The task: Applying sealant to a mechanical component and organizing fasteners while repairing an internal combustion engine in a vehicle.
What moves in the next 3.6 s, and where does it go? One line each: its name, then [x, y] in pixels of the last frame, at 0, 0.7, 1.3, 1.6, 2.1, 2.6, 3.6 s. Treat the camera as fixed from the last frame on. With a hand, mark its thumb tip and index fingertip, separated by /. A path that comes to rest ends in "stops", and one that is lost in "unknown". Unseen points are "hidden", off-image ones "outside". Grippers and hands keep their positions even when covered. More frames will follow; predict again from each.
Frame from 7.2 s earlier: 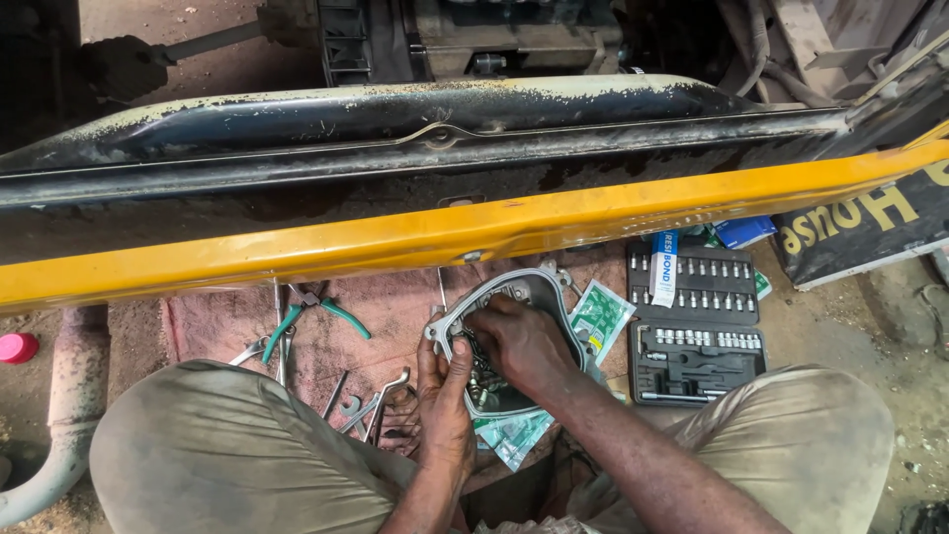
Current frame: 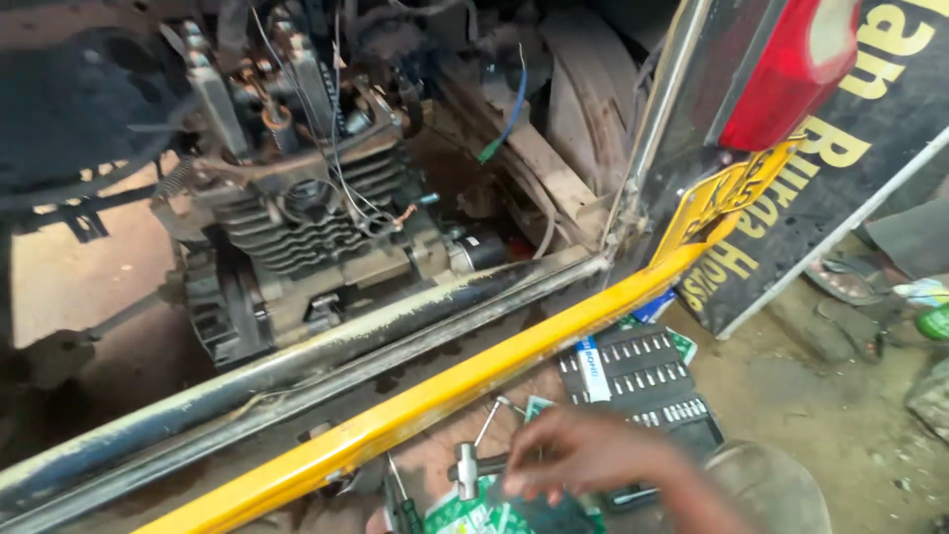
blue and white sealant tube: [592, 369] [592, 369] [592, 369] [602, 373] [573, 388] [545, 402] [539, 382]
small dark metal engine part: hidden hidden hidden hidden [511, 488] [498, 469] [551, 417]
left hand: outside/[382, 514] [502, 456]/[516, 464] [522, 496]/[528, 471] [531, 502]/[538, 482] [522, 499]/[522, 478] [483, 447]/[488, 445] [562, 441]/[548, 403]
right hand: [510, 468]/[512, 476] [512, 517]/[514, 496] [587, 426]/[582, 415] [591, 391]/[617, 378] [545, 402]/[554, 400] [520, 521]/[505, 505] [580, 403]/[578, 407]

